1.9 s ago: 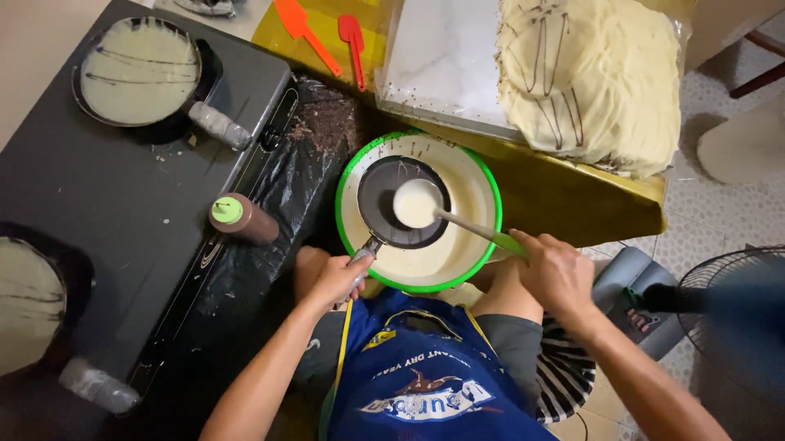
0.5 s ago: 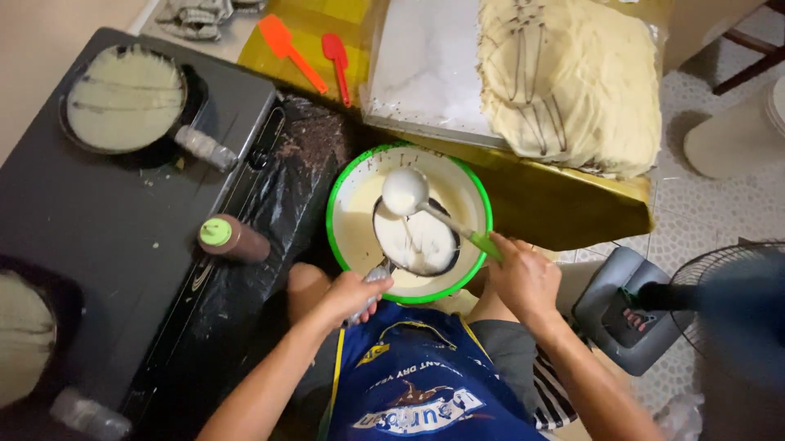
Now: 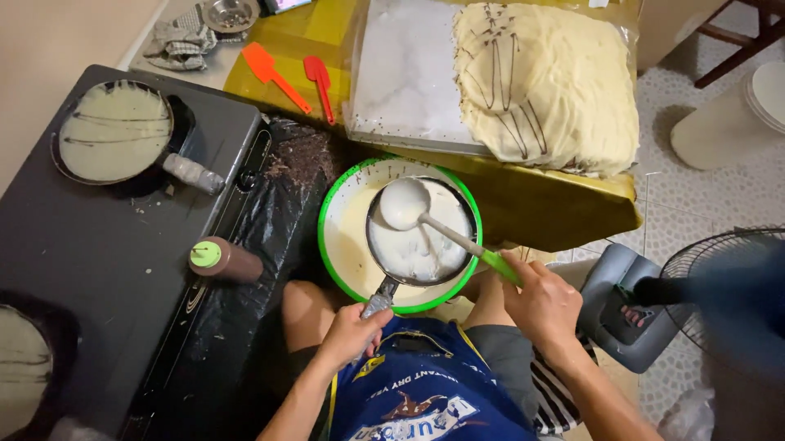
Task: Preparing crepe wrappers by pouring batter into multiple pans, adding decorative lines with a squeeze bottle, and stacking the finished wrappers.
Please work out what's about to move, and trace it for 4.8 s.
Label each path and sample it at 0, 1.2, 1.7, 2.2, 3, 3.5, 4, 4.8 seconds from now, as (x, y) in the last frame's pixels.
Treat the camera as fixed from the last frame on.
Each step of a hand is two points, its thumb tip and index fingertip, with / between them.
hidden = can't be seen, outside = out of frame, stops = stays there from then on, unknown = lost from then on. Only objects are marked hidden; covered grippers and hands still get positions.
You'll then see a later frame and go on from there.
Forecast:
black frying pan with wrapped handle: (421, 232) (407, 239) (381, 243) (269, 190) outside (13, 375) stops
black frying pan with wrapped handle: (20, 370) (20, 370) (20, 370) outside (373, 190) (513, 62) (512, 43) (109, 357)
ladle with green handle: (446, 232) (444, 280) (458, 285) stops
left hand: (389, 312)/(379, 327) (340, 307)/(341, 307) (377, 283)/(374, 286) (231, 340)/(243, 337) (61, 405)/(101, 383) unknown
right hand: (502, 277)/(507, 253) (469, 293)/(470, 297) (269, 373)/(274, 359) outside (458, 279)/(423, 261) (555, 146)/(567, 109) (574, 122)/(572, 85) (224, 299)/(230, 239)

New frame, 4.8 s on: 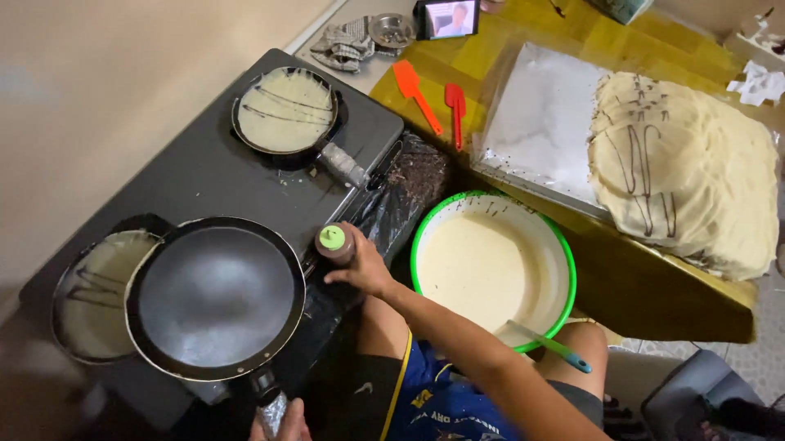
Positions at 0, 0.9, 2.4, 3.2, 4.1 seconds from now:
black frying pan with wrapped handle: (216, 298) (531, 300) (456, 273) (489, 254) (491, 236)
ladle with green handle: (537, 338) hidden (532, 325) (547, 281) (547, 282)
chocolate squeeze bottle with green cap: (337, 245) (595, 366) (345, 249) stops
left hand: (298, 411)/(288, 400) (489, 370)/(480, 386) (428, 345)/(408, 360) (449, 303)/(439, 322) (472, 319)/(471, 338)
right hand: (328, 278)/(346, 225) (571, 362)/(588, 339) (570, 341)/(569, 350) (611, 345)/(607, 314) (625, 350)/(606, 323)

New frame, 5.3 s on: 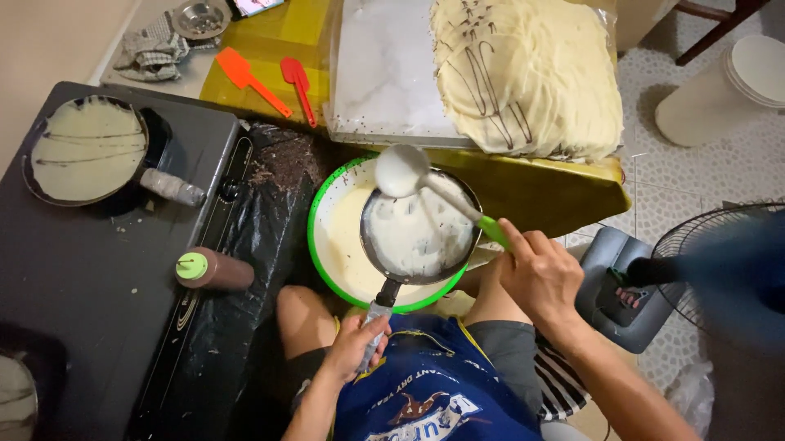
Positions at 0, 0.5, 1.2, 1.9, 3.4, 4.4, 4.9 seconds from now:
black frying pan with wrapped handle: (420, 228) (417, 228) (366, 221) (372, 228) (92, 158) stops
black frying pan with wrapped handle: (86, 151) (86, 151) (86, 151) (86, 151) (501, 63) (244, 187) (85, 352)
ladle with green handle: (449, 198) (435, 213) (444, 280) hidden (449, 281) stops
left hand: (387, 316)/(385, 333) (381, 317)/(379, 332) (327, 309)/(308, 310) (341, 300)/(330, 309) (318, 252)/(359, 255) (361, 282)/(356, 271) (214, 424)/(218, 428)
right hand: (520, 245)/(501, 222) (515, 252)/(496, 227) (469, 309)/(459, 282) (352, 236)/(344, 222) (520, 174)/(526, 147) (354, 268)/(347, 304) (219, 292)/(230, 246)

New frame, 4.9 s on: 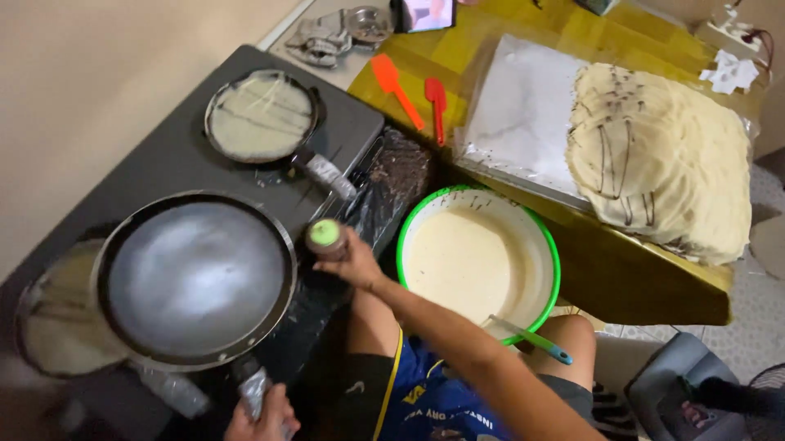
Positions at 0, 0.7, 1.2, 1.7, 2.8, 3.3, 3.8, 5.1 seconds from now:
black frying pan with wrapped handle: (196, 279) (509, 293) (478, 267) (189, 278) (455, 248) (443, 233) (453, 228) (497, 266)
ladle with green handle: (520, 332) (520, 332) (520, 332) (520, 332) (551, 296) (530, 255) (535, 259) (575, 268)
chocolate squeeze bottle with green cap: (329, 241) (569, 288) (570, 306) (335, 241) (331, 246) stops
left hand: (280, 387)/(280, 393) (475, 370)/(462, 382) (450, 355)/(441, 367) (313, 387)/(307, 389) (424, 306)/(401, 316) (425, 289)/(415, 310) (451, 319)/(453, 337) (455, 340)/(438, 350)
right hand: (321, 267)/(338, 228) (551, 314)/(565, 292) (544, 315)/(570, 293) (326, 267)/(337, 227) (613, 332)/(604, 312) (592, 312)/(582, 283) (618, 328)/(595, 295) (616, 334)/(621, 307)

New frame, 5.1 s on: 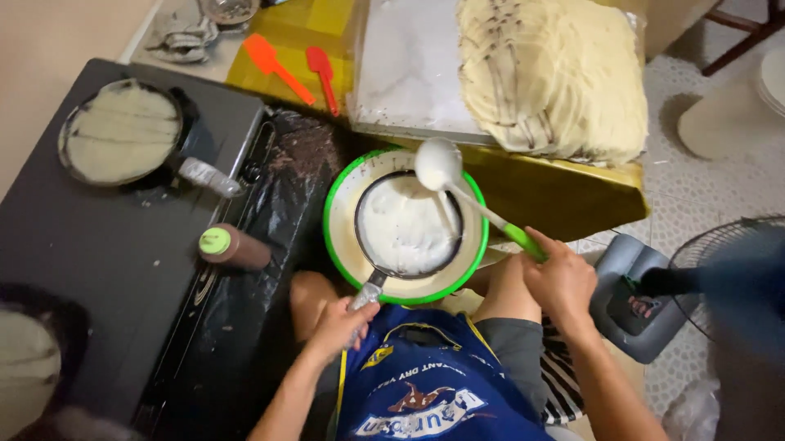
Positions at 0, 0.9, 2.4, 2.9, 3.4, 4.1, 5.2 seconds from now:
black frying pan with wrapped handle: (408, 224) (397, 233) (291, 201) (525, 72) (522, 64) (142, 292) (422, 248)
ladle with green handle: (476, 206) (433, 281) hidden (463, 285) stops
chocolate squeeze bottle with green cap: (233, 247) (233, 247) (233, 247) (233, 247) (233, 247) (233, 247) (479, 278)
left hand: (377, 306)/(365, 319) (348, 298)/(344, 299) (75, 419)/(109, 401) unknown
right hand: (524, 258)/(526, 232) (460, 288)/(460, 272) (402, 273)/(376, 266) (567, 168)/(576, 128) (581, 141)/(582, 108) (269, 282)/(276, 256) (462, 299)/(474, 264)

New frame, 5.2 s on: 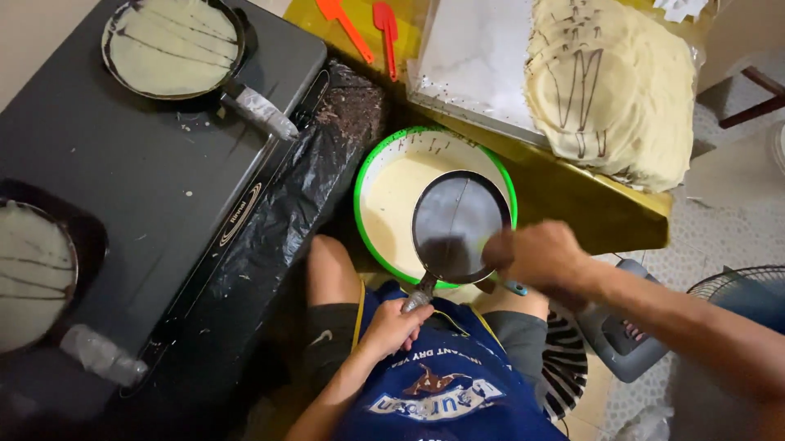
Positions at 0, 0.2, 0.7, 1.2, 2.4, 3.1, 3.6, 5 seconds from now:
black frying pan with wrapped handle: (461, 227) (454, 223) (79, 230) (360, 196) (408, 175) (413, 161) (448, 215) (503, 182)
ladle with green handle: (500, 282) (495, 279) (485, 275) (477, 272) (481, 190) (479, 203) (478, 224) (530, 195)
chocolate squeeze bottle with green cap: (525, 263) (535, 281) (297, 195) (265, 204) stops
left hand: (431, 309)/(420, 323) (423, 306)/(413, 323) (259, 339)/(251, 344) (353, 310)/(341, 321) (381, 235)/(377, 261) (416, 268)/(413, 288) (417, 249)/(404, 272) (446, 283)/(435, 291)
right hand: (500, 282)/(515, 251) (505, 273)/(531, 261) (289, 221)/(303, 176) (462, 271)/(461, 260) (553, 244)/(542, 215) (584, 242)/(557, 232) (540, 264)/(532, 241) (620, 246)/(615, 240)

